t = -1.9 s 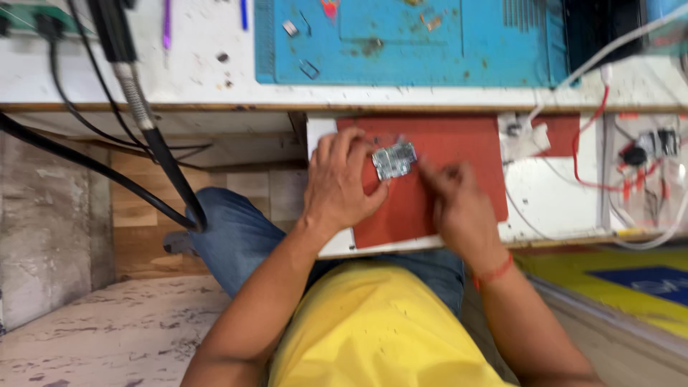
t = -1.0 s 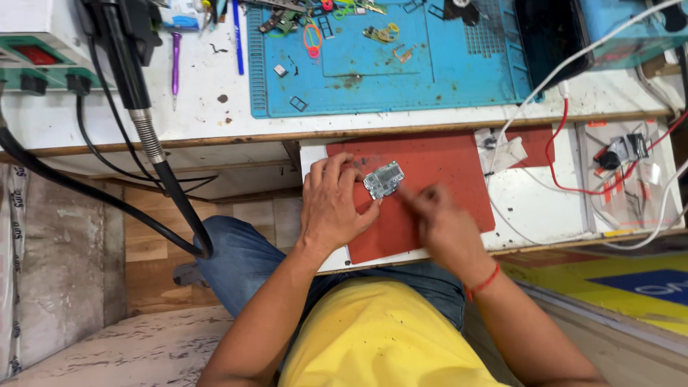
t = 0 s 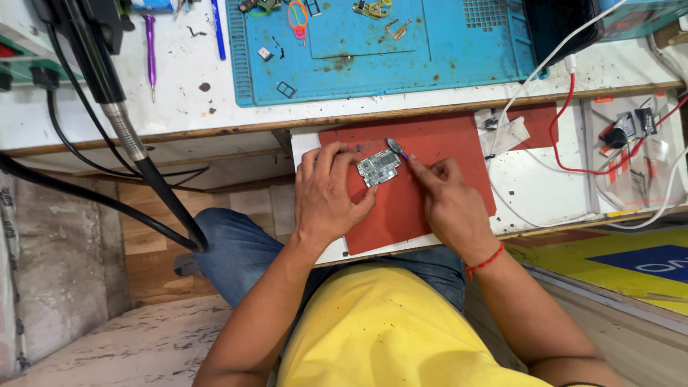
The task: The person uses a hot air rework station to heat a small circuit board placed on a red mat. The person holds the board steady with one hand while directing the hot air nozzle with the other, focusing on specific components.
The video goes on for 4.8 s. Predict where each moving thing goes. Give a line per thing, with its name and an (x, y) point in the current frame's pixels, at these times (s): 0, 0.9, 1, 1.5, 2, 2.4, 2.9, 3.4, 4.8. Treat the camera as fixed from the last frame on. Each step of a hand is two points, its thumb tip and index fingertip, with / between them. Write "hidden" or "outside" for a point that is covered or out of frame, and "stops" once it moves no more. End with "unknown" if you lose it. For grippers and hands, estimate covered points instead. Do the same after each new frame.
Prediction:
purple and green toothbrush: (421, 173) (417, 182) (408, 187) (403, 190) (405, 174) (403, 200) (399, 191) (405, 196) (404, 196)
right hand: (431, 191)/(410, 162) (432, 201)/(404, 169) (430, 207)/(398, 177) (421, 212)/(392, 177) (415, 197)/(397, 168) (412, 211)/(392, 182) (416, 206)/(384, 177) stops

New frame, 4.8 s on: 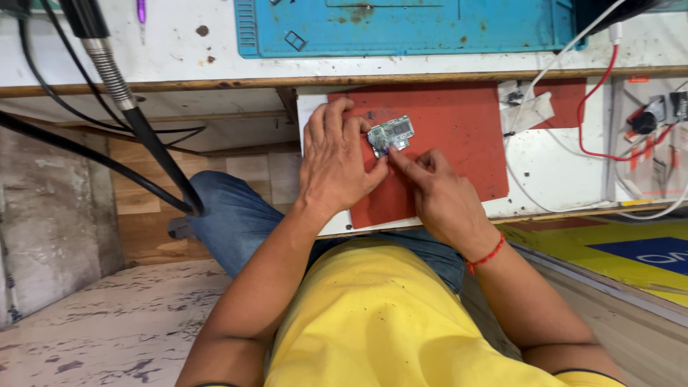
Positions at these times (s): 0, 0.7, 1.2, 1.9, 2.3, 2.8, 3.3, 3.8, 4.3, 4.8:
purple and green toothbrush: (411, 168) (423, 150) (413, 166) (426, 155) (423, 145) (434, 136) (434, 137) (432, 133) (424, 141) (436, 164)
left hand: (381, 160)/(361, 125) (382, 158)/(363, 126) (381, 159)/(364, 126) (381, 159)/(364, 127) (383, 160)/(364, 128) (383, 159)/(366, 127) (383, 159)/(365, 127) (382, 157)/(366, 121) (383, 158)/(372, 127) (386, 158)/(379, 123)
right hand: (420, 177)/(393, 147) (434, 172)/(409, 134) (430, 173)/(403, 142) (439, 175)/(413, 139) (431, 165)/(411, 136) (444, 158)/(421, 125) (440, 156)/(419, 124) (441, 154)/(419, 123) (436, 168)/(414, 133) (440, 167)/(418, 126)

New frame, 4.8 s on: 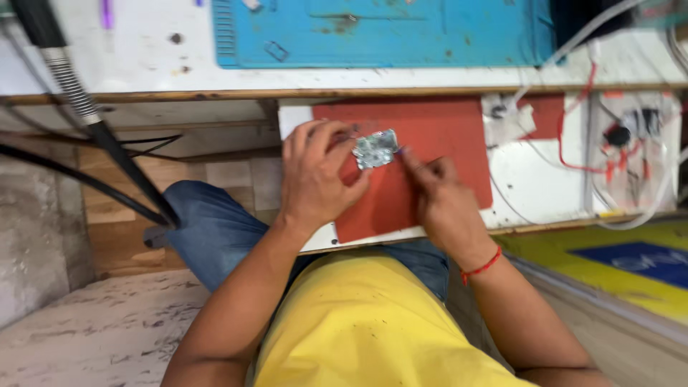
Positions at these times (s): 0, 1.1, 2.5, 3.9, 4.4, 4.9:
purple and green toothbrush: (419, 171) (397, 178) (400, 169) (476, 108) (485, 143) (485, 143)
black hot air gun with hose: (38, 20) (38, 20) (38, 20) outside (352, 194) (384, 198)
left hand: (368, 167)/(358, 133) (367, 168)/(349, 139) (366, 171)/(348, 141) (49, 32)/outside (330, 209)/(315, 175) (373, 282)/(340, 214)
right hand: (423, 174)/(398, 133) (412, 183)/(378, 152) (420, 174)/(382, 144) (460, 152)/(477, 119) (406, 199)/(428, 162) (384, 211)/(380, 163)

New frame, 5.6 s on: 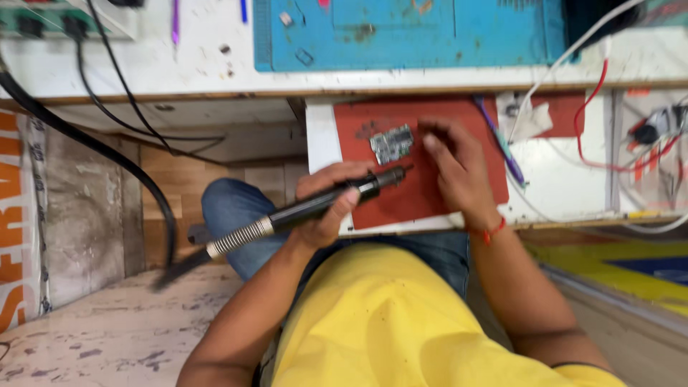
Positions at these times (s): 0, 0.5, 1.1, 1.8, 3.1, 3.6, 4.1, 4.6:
black hot air gun with hose: (328, 200) (326, 182) (333, 196) (333, 196) (329, 198) (328, 193) (333, 198) (335, 198)
left hand: (355, 194)/(364, 170) (348, 169)/(347, 146) (357, 176)/(356, 153) (362, 183)/(357, 158) (356, 177)/(351, 157) (357, 176)/(348, 155) (368, 184)/(360, 162) (369, 185)/(359, 164)
right hand: (430, 138)/(423, 123) (423, 143)/(408, 121) (418, 145)/(402, 122) (414, 144)/(402, 122) (415, 148)/(402, 126) (415, 146)/(403, 125) (412, 144)/(401, 124) (417, 141)/(409, 119)

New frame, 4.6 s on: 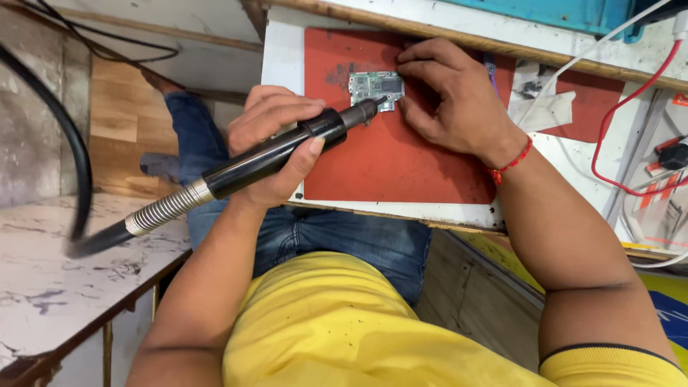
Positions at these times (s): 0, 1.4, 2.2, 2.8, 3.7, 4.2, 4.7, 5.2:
small green circuit board: (376, 89) (370, 107) (368, 103) (374, 100) stops
left hand: (325, 145)/(318, 114) (324, 153)/(317, 119) (321, 146)/(317, 112) (317, 135)/(307, 106) (325, 141)/(314, 102) (322, 137)/(311, 98) (316, 132)/(310, 96) (314, 128)/(306, 95)
right hand: (404, 104)/(401, 73) (404, 120)/(398, 87) (400, 112)/(393, 82) (403, 107)/(398, 81) (403, 107)/(396, 75) (402, 106)/(397, 76) stops

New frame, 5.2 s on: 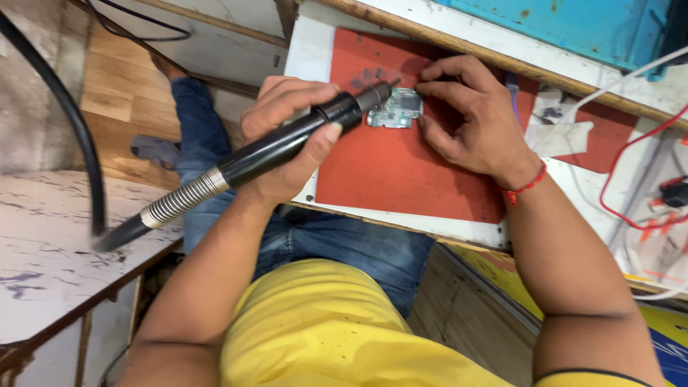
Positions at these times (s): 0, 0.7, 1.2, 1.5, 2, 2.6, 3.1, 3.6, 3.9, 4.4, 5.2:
black hot air gun with hose: (294, 141) (289, 146) (299, 147) (303, 155) (298, 161) (288, 144) (296, 152) (309, 165) (296, 142) (301, 148) (309, 162)
small green circuit board: (394, 108) (395, 106) (402, 110) (401, 110) (407, 104) (408, 105) (408, 105) (398, 112) (395, 119) (396, 120) (392, 112)
left hand: (338, 131)/(331, 96) (335, 133)/(330, 100) (344, 135)/(338, 101) (354, 153)/(346, 115) (345, 154)/(340, 124) (330, 126)/(320, 100) (340, 133)/(328, 108) (352, 163)/(349, 129) (338, 128)/(327, 99) (347, 140)/(338, 107) (349, 160)/(345, 129)
right hand: (425, 118)/(422, 90) (426, 117)/(425, 92) (432, 118)/(427, 90) (433, 122)/(427, 94) (424, 129)/(425, 87) (425, 126)/(426, 87) (426, 126)/(425, 88) (423, 137)/(417, 96) (426, 125)/(417, 93) stops

